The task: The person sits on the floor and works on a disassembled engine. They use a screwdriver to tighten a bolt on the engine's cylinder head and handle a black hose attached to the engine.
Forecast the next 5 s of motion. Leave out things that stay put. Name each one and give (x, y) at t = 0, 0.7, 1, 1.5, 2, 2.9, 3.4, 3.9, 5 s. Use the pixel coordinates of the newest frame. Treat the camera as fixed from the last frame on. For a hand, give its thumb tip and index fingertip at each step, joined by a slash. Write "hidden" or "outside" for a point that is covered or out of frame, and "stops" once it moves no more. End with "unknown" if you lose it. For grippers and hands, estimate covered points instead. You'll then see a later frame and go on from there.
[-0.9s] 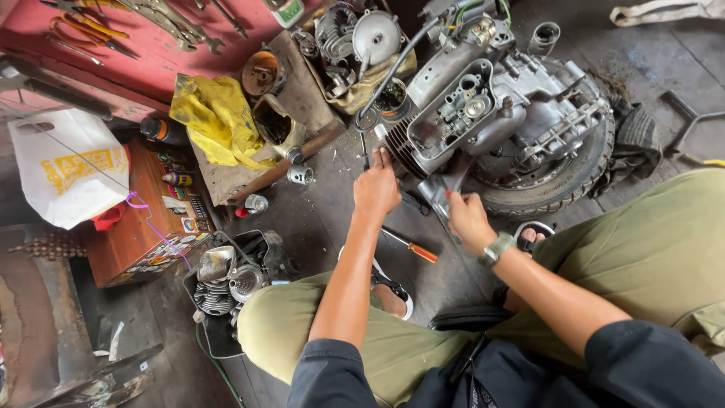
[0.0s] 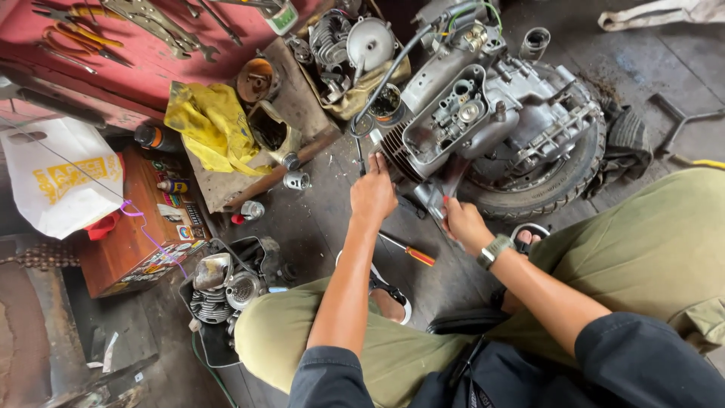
left hand: (393, 187)/(379, 156) (392, 188)/(378, 157) (391, 190)/(377, 157) (382, 194)/(375, 156) (383, 197)/(376, 158) (381, 197)/(375, 157) (381, 197)/(375, 158) (381, 197)/(375, 157) (387, 190)/(375, 158)

